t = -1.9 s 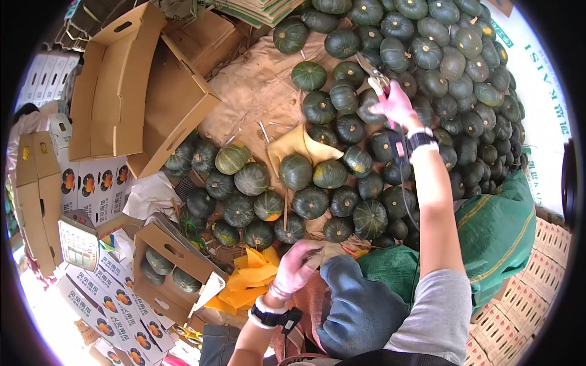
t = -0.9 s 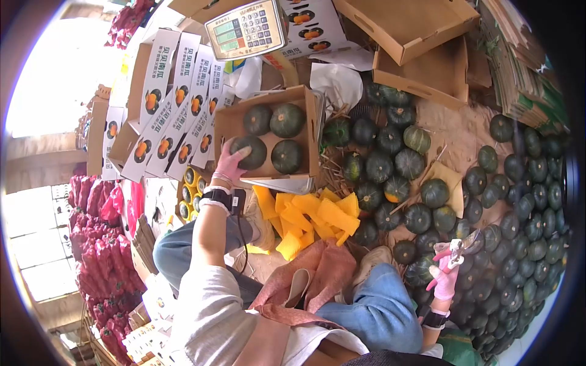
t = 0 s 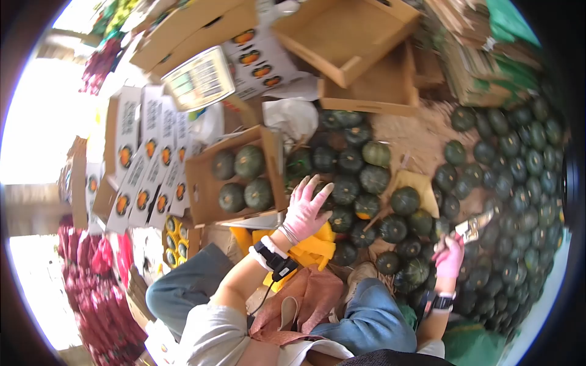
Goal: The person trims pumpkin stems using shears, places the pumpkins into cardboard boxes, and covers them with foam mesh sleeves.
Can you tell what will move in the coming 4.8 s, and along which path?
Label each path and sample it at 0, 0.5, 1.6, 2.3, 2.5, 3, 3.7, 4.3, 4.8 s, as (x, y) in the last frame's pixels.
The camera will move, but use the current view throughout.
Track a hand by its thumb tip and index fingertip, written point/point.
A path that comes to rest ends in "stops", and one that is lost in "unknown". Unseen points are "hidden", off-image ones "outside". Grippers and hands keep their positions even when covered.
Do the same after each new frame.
pink-handled pruning shears: (465, 231) (473, 195) (440, 153) (385, 234) (420, 220) (465, 235) (457, 143) (438, 151) (427, 203)
small blackish-green pumpkin: (446, 177) (446, 177) (434, 168) (299, 195) (245, 204) (196, 168) (204, 169) stops
green pumpkin with orange patch: (455, 153) (455, 153) (455, 153) (455, 153) (455, 153) (455, 153) (450, 152) (429, 179) (394, 215)
left hand: (327, 213)/(330, 184) (361, 212)/(368, 191) (375, 224)/(380, 210) (341, 224)/(347, 206) (271, 202)/(267, 182) (206, 169)/(191, 159) (221, 174)/(206, 162) (280, 202)/(270, 185) (393, 225)/(395, 199)
right hand: (448, 237)/(451, 236) (452, 204)/(456, 200) (431, 169)/(441, 161) (377, 247)/(386, 228) (402, 247)/(414, 235) (446, 236)/(454, 236) (451, 153)/(461, 143) (434, 165)/(446, 154) (408, 230)/(412, 209)

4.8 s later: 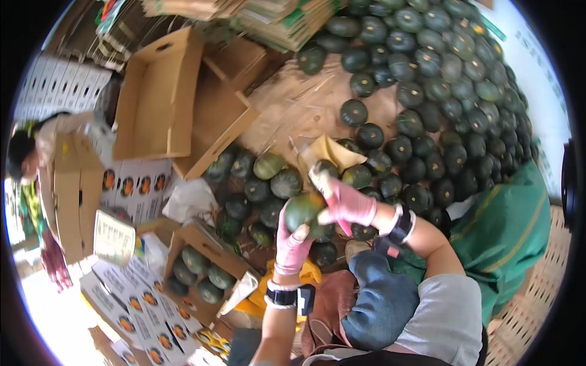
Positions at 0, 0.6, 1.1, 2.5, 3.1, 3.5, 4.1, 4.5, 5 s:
pink-handled pruning shears: (320, 181) (380, 171) (479, 214) (331, 224) stops
green pumpkin with orange patch: (306, 214) (200, 307) stops
yellow foam mesh sleeve: hidden hidden hidden hidden (280, 323) outside outside (288, 356) (280, 363)
left hand: (306, 228)/(298, 198) (193, 302)/(190, 303) (176, 321)/(163, 322) (244, 307)/(233, 304) (298, 336)/(282, 330) outside outside (283, 360)/(279, 359) (262, 357)/(255, 344)
right hand: (326, 217)/(317, 193) (375, 194)/(381, 189) (475, 232)/(458, 214) (323, 235)/(338, 217) (279, 319)/(289, 307) outside (298, 355)/(292, 358) (289, 355)/(277, 344) (283, 364)/(281, 360)

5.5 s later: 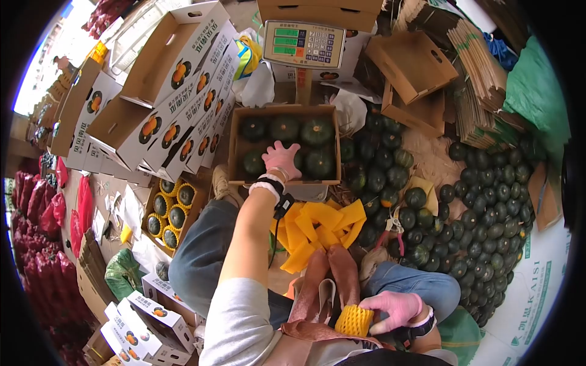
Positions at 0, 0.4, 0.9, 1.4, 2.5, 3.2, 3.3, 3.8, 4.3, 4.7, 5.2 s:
round dark green pumpkin: (286, 160) (253, 142) (257, 168) (272, 195) stops
green pumpkin with orange patch: (255, 162) (255, 162) (288, 168) (306, 182) stops
round dark green pumpkin: (285, 128) (285, 128) (285, 128) (285, 128) (285, 128) (304, 180) (304, 179) (305, 173) stops
open brown cardboard box: (285, 145) (285, 145) (285, 145) (293, 161) stops
yellow foam mesh sleeve: (354, 321) (352, 318) (348, 305) (356, 289) (303, 194) (306, 189) (305, 188) (306, 175) stops
left hand: (296, 175)/(296, 147) (265, 151)/(247, 129) (281, 171)/(274, 161) (317, 208)/(314, 189) (287, 185)/(284, 190) (291, 177)/(288, 174) (290, 179)/(287, 176) (284, 158)/(282, 160) (290, 162)/(283, 153) (294, 183)/(292, 158) (293, 188)/(293, 161)
right hand: (371, 331)/(356, 319) (370, 324)/(352, 313) (359, 312)/(347, 302) (365, 289)/(357, 278) (320, 183)/(319, 183) (318, 176)/(323, 172) (318, 174)/(321, 168) (318, 153)/(322, 155) (319, 161)/(321, 153) (319, 173)/(313, 155) (322, 174)/(314, 155)

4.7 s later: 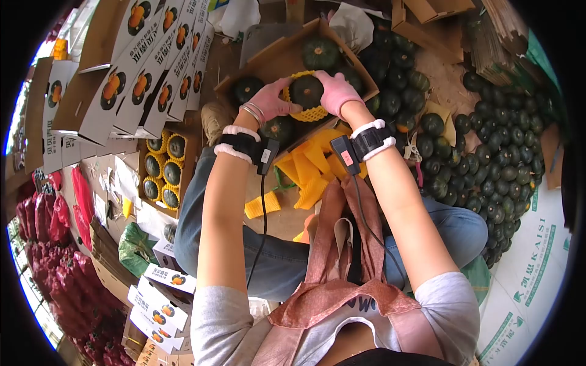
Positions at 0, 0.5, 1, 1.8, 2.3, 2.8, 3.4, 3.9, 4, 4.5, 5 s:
round dark green pumpkin: (307, 92) (308, 94) (285, 73) (285, 79) stops
large mottled green pumpkin: (320, 54) (320, 54) (320, 54) (320, 54) (320, 54) (320, 54) (320, 54) (320, 54) (320, 54) (320, 60) (280, 68)
yellow foam mesh sleeve: (307, 97) (308, 98) (285, 74) (285, 81) stops
yellow foam mesh sleeve: hidden hidden hidden (347, 169) (366, 194) (373, 228) (370, 226) (344, 205) (354, 153) (318, 59) (281, 72)
left hand: (300, 110)/(293, 80) (300, 116)/(294, 84) (280, 101)/(269, 67) (364, 210)/(354, 195) (372, 224)/(366, 215) (361, 236)/(365, 226) (376, 239)/(374, 225) (327, 160)/(341, 165) (334, 131)/(348, 141) (320, 39)/(316, 37) (258, 65)/(256, 62)
right hand: (328, 95)/(318, 75) (332, 96)/(319, 75) (313, 82)/(305, 57) (356, 186)/(361, 182) (374, 201)/(386, 188) (375, 230)/(376, 217) (369, 219)/(371, 210) (374, 202)/(353, 198) (389, 133)/(371, 126) (329, 52)/(325, 52) (295, 57)/(296, 50)

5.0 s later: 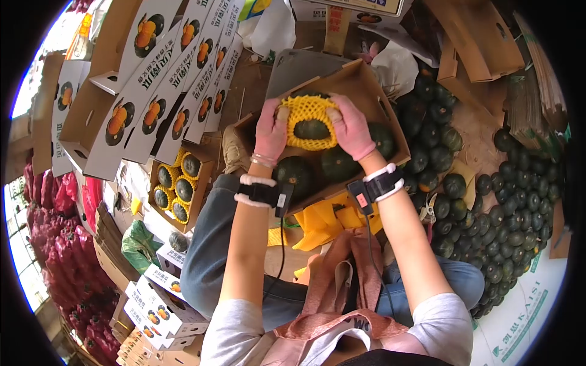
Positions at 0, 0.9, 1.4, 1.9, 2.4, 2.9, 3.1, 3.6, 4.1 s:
round dark green pumpkin: (313, 130) (313, 130) (313, 130) (313, 130) (313, 130) (308, 114) (304, 120) stops
large mottled green pumpkin: (309, 117) (316, 124) (317, 123) (314, 125) (333, 109) (346, 98) (352, 100) stops
yellow foam mesh sleeve: (313, 133) (313, 133) (313, 133) (313, 133) (313, 133) (308, 114) (305, 121) stops
yellow foam mesh sleeve: (309, 122) (316, 124) (316, 122) (314, 120) (329, 111) (344, 99) (352, 101) stops
left hand: (285, 109)/(283, 104) (314, 134)/(286, 101) (319, 109)/(308, 92) (314, 149)/(298, 102) (294, 112)/(291, 93) (331, 126)/(304, 95) (310, 124)/(282, 101) (343, 245)/(339, 238) (359, 280)/(351, 265)
right hand: (329, 109)/(331, 100) (339, 123)/(349, 109) (310, 127)/(333, 98) (314, 157)/(311, 98) (328, 136)/(334, 84) (341, 122)/(338, 77) (360, 111)/(371, 71) (379, 200)/(380, 185) (376, 241)/(364, 242)

